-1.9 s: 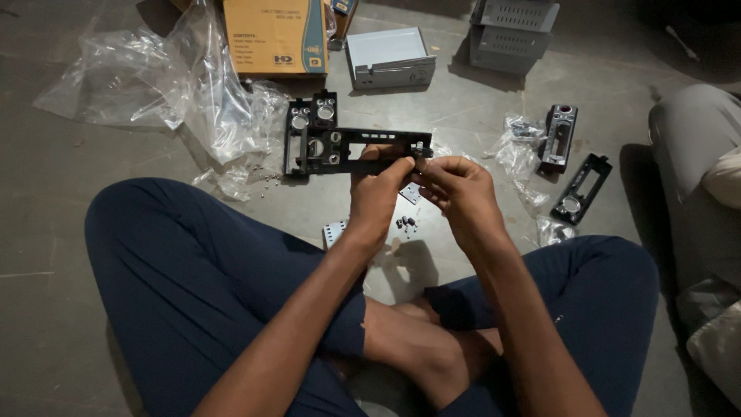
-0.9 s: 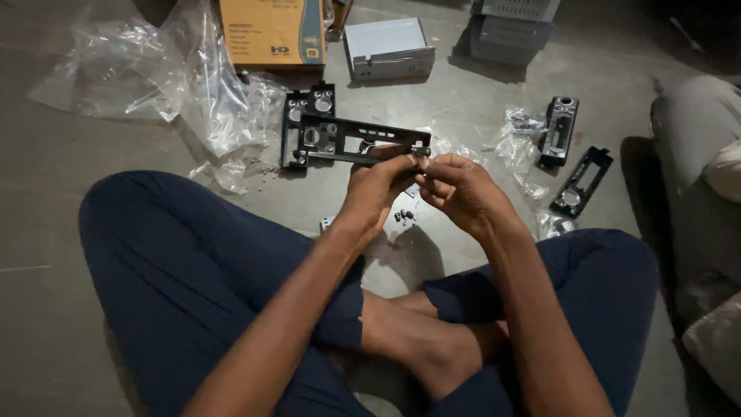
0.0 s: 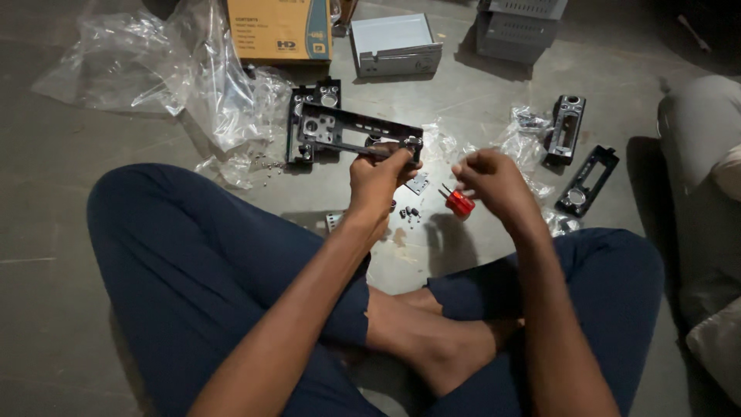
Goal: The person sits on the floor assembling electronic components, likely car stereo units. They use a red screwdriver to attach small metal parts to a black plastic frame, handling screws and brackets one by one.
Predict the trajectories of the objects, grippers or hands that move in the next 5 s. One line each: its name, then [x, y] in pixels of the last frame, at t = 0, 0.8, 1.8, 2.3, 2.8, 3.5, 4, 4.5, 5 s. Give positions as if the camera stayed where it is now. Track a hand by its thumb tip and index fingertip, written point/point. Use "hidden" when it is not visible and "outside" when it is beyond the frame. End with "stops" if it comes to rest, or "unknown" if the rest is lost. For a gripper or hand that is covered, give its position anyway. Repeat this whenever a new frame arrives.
black plastic stereo faceplate: [360, 134] [345, 126] [353, 123] [360, 120] [366, 120] [370, 118] [372, 118] [373, 115] [380, 114]
stubby red screwdriver: [459, 203] [441, 155] [435, 153] [425, 164] [426, 163] [423, 169] [421, 171] [426, 169] [435, 163]
left hand: [406, 152]/[409, 154] [392, 145]/[391, 143] [398, 145]/[399, 149] [398, 147]/[393, 141] [402, 147]/[394, 138] [402, 150]/[393, 141] [398, 149]/[390, 138] [397, 148]/[389, 138] [402, 151]/[397, 134]
right hand: [454, 166]/[459, 167] [429, 164]/[437, 140] [428, 162]/[431, 141] [437, 142]/[416, 180] [423, 151]/[428, 168] [419, 157]/[416, 179] [418, 159]/[422, 181] [406, 165]/[425, 166] [419, 157]/[434, 160]

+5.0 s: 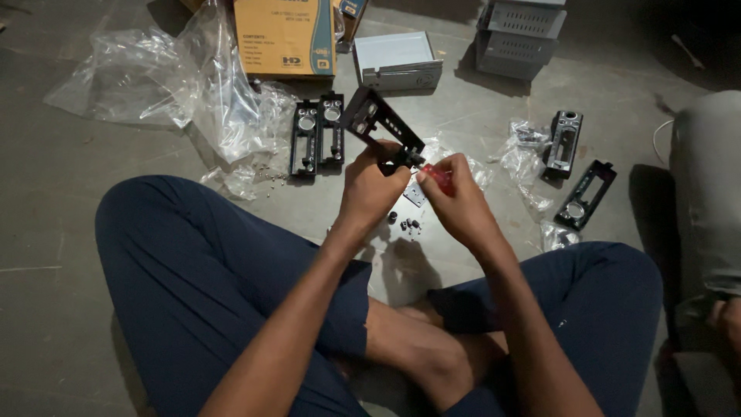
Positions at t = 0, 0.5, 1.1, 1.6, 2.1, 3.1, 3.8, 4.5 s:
right hand: [420, 170]/[435, 173] [421, 179]/[435, 178] [433, 162]/[416, 195] [419, 172]/[421, 189] [415, 182]/[429, 185] [435, 166]/[413, 195] [409, 180]/[419, 181] [411, 176]/[425, 173]

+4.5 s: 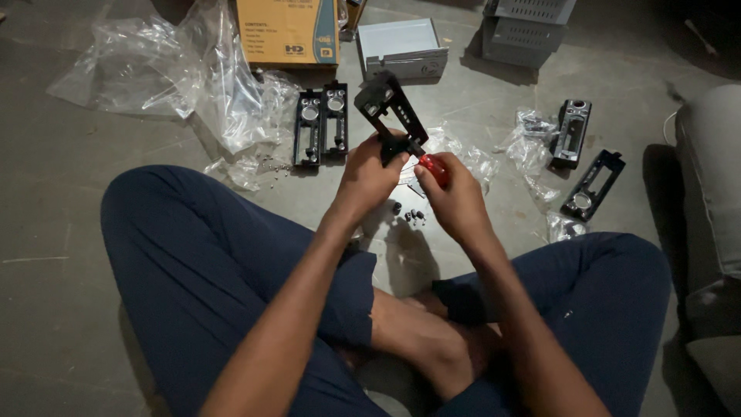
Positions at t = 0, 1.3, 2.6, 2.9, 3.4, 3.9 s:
stubby red screwdriver: [431, 167] [422, 168] [430, 173] [423, 179] stops
right hand: [416, 164]/[430, 161] [411, 173]/[430, 172] [419, 167]/[434, 170] [430, 164]/[418, 187] [411, 182]/[429, 184] [405, 172]/[413, 196]

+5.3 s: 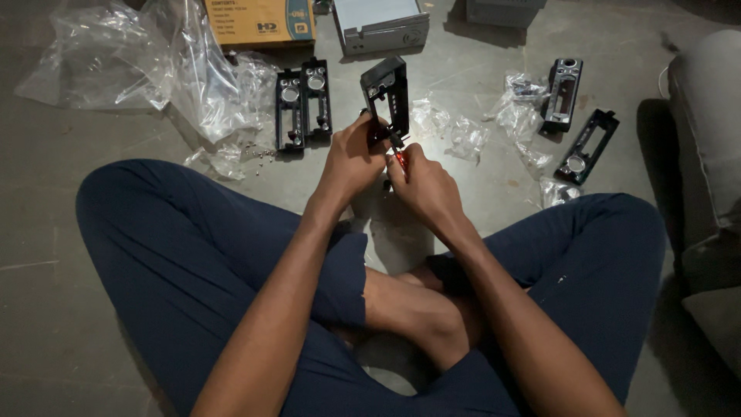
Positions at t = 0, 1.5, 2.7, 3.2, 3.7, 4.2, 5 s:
black plastic stereo faceplate: [386, 102] [375, 91] [368, 87] [371, 92] [366, 89] [377, 88] [382, 88]
stubby red screwdriver: [402, 160] [407, 155] [411, 147] [410, 148] [405, 144] [405, 151] [400, 150]
left hand: [385, 140]/[385, 129] [387, 139]/[383, 124] [384, 131]/[382, 119] stops
right hand: [392, 162]/[410, 164] [411, 137]/[396, 162] [400, 144]/[416, 149] [398, 144]/[415, 151] [396, 143]/[403, 160] [407, 135]/[400, 160] [401, 137]/[391, 162]

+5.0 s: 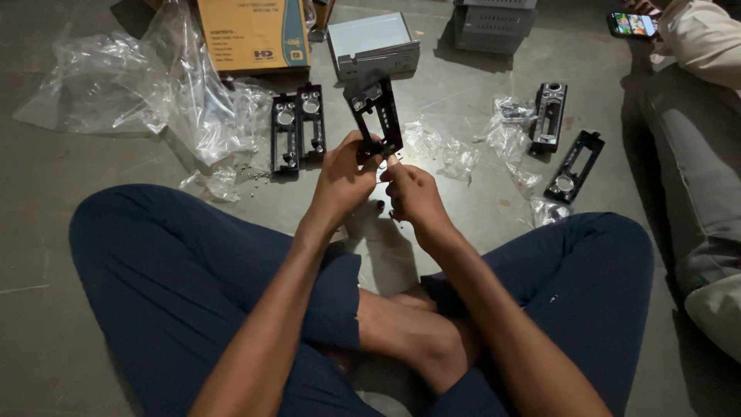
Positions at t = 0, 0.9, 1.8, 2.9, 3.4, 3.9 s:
black plastic stereo faceplate: [374, 116] [376, 109] [330, 101] [364, 107] [371, 103] [327, 95]
stubby red screwdriver: [393, 174] [397, 171] [414, 151] [400, 159] [403, 166] [444, 203]
left hand: [376, 155]/[376, 142] [379, 151]/[375, 133] [364, 137]/[366, 132] [375, 153]/[371, 137] [371, 150]/[365, 138] [338, 139]/[347, 122]
right hand: [393, 162]/[384, 185] [403, 151]/[388, 175] [405, 150]/[405, 152] [393, 164]/[408, 155] [392, 156]/[395, 170] [437, 209]/[452, 188]

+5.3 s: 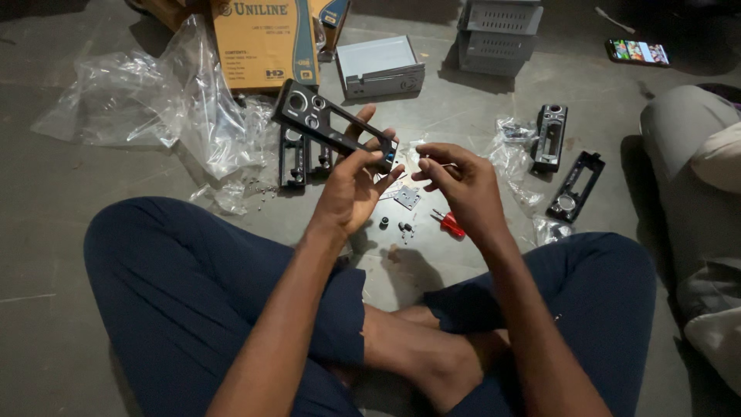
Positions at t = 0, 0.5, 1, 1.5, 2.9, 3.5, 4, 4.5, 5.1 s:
black plastic stereo faceplate: [336, 126] [354, 139] [360, 150] [361, 151] [361, 137] [361, 137] [358, 129] [285, 142] [290, 135]
left hand: [376, 157]/[371, 110] [398, 166]/[390, 119] [405, 173]/[403, 127] [403, 178]/[402, 133] [404, 168]/[404, 123] [405, 170]/[405, 121] [401, 163]/[390, 121] [308, 149]/[269, 157] [328, 156]/[301, 137]
right hand: [424, 165]/[421, 152] [416, 164]/[415, 159] [418, 161]/[413, 164] [420, 165]/[417, 166] [426, 163]/[415, 168] [426, 163]/[415, 167] [425, 165]/[409, 174] [457, 170]/[452, 182] [434, 227]/[439, 211]

